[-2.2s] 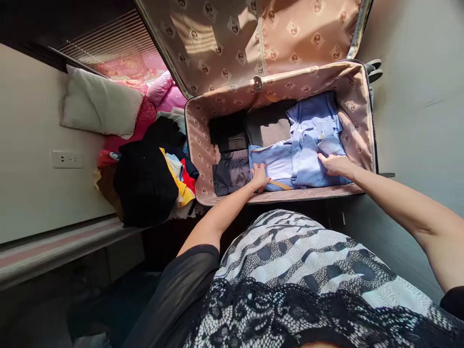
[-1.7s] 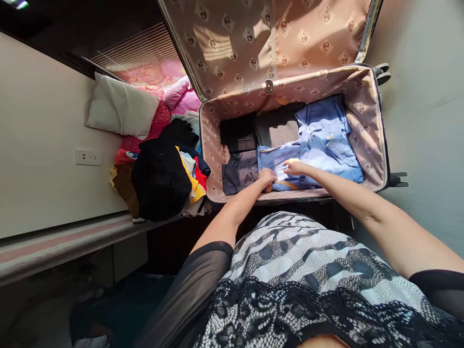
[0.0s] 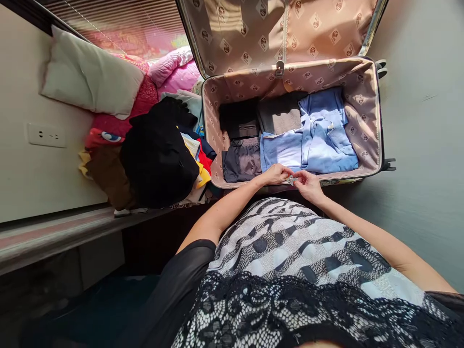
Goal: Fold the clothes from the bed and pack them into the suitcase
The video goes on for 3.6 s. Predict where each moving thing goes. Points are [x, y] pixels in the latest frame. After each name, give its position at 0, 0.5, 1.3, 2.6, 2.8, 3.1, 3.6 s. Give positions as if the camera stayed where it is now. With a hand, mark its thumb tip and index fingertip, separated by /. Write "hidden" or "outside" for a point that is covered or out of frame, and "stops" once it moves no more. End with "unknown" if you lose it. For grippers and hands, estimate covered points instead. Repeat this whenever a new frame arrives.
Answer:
black folded garment: [158, 162] [158, 162] [158, 162] [151, 171] [140, 171] [161, 173] [173, 167]
left hand: [287, 177]/[293, 178] [287, 174]/[293, 170] [83, 188]/[104, 182] [145, 176]/[130, 168] [97, 172]/[99, 166] [135, 168]/[132, 168] [164, 181]/[148, 174]
right hand: [294, 183]/[292, 179] [288, 185]/[288, 181] [235, 169]/[247, 157] [136, 164]/[133, 152] [113, 144]/[120, 132] [154, 155]/[152, 143] [176, 169]/[179, 145]

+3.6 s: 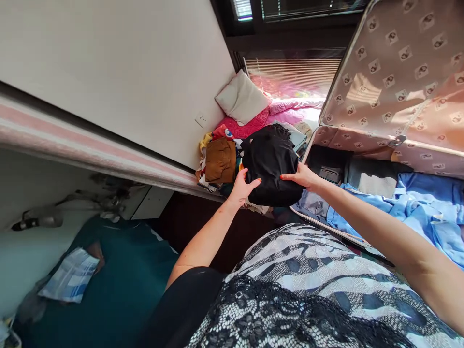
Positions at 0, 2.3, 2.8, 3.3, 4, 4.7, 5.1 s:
black folded garment: [272, 174] [252, 195] [278, 183] [339, 195] [313, 197] [317, 204] [317, 204]
black folded garment: hidden [270, 155] [270, 155] [270, 155] [270, 155] [270, 169] [271, 168]
right hand: [278, 177]/[284, 160] [257, 197]/[253, 198] [296, 180]/[296, 169] unknown

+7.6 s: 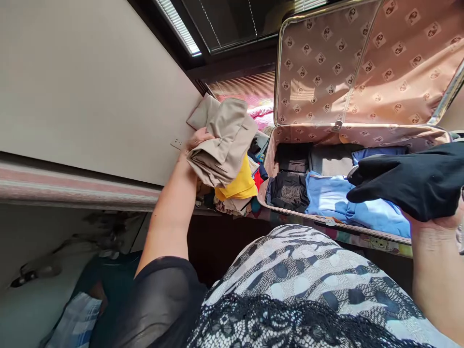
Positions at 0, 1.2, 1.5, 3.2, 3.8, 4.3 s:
black folded garment: [413, 181] [405, 186] [399, 185] hidden [285, 189] [285, 189]
beige folded garment: [225, 143] [291, 158] stops
left hand: [219, 140]/[222, 134] [282, 163]/[277, 160] [298, 164]/[297, 154] [260, 223]/[264, 213] [266, 222]/[271, 212] [264, 222]/[269, 213]
right hand: [460, 179]/outside [437, 183]/[428, 176] [432, 179]/[425, 177] unknown

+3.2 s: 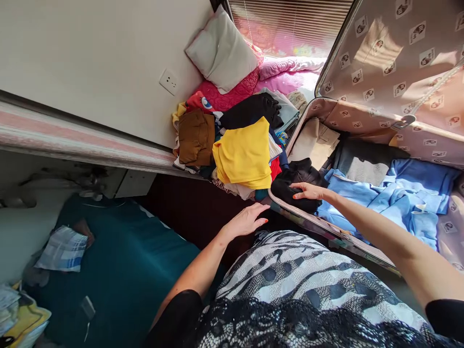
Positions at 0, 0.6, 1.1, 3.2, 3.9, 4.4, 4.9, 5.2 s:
yellow garment: [244, 155] [244, 155] [244, 155] [207, 150] [298, 199] [392, 199] [451, 183] [425, 182]
left hand: [266, 221]/[272, 209] [274, 222]/[281, 210] [270, 220]/[278, 211] [207, 134]/[214, 136] [278, 192]/[287, 155] [318, 202]/[321, 183] [293, 209]/[290, 197] [292, 220]/[287, 209]

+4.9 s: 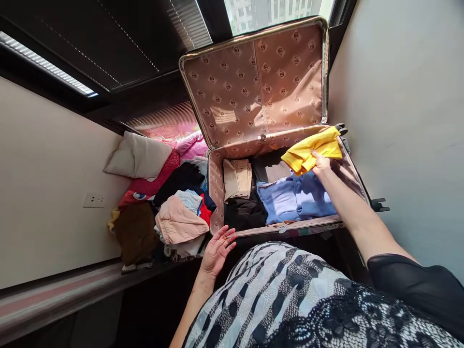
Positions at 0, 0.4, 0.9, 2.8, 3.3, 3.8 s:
yellow garment: [312, 150] [304, 157] [312, 157] [246, 199] stops
pale pink garment: [180, 221] [180, 221] [180, 221] [162, 234] [119, 237] [176, 234]
left hand: [226, 236]/[227, 227] [231, 246]/[230, 239] [224, 248]/[224, 242] [165, 239]/[162, 232] [81, 270]/[88, 260] [177, 253]/[181, 237]
right hand: [307, 150]/[308, 148] [300, 166]/[305, 156] [287, 161]/[292, 157] [182, 221]/[188, 216] [145, 209]/[142, 212] unknown

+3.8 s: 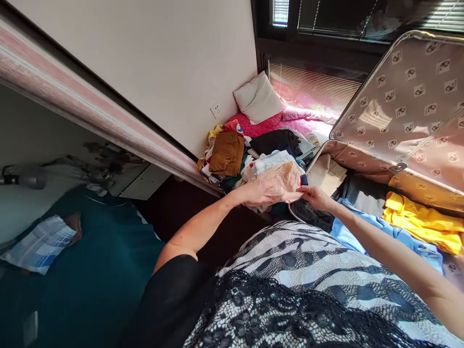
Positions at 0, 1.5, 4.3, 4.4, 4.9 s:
pale pink garment: [279, 184] hidden hidden [325, 177] [324, 178]

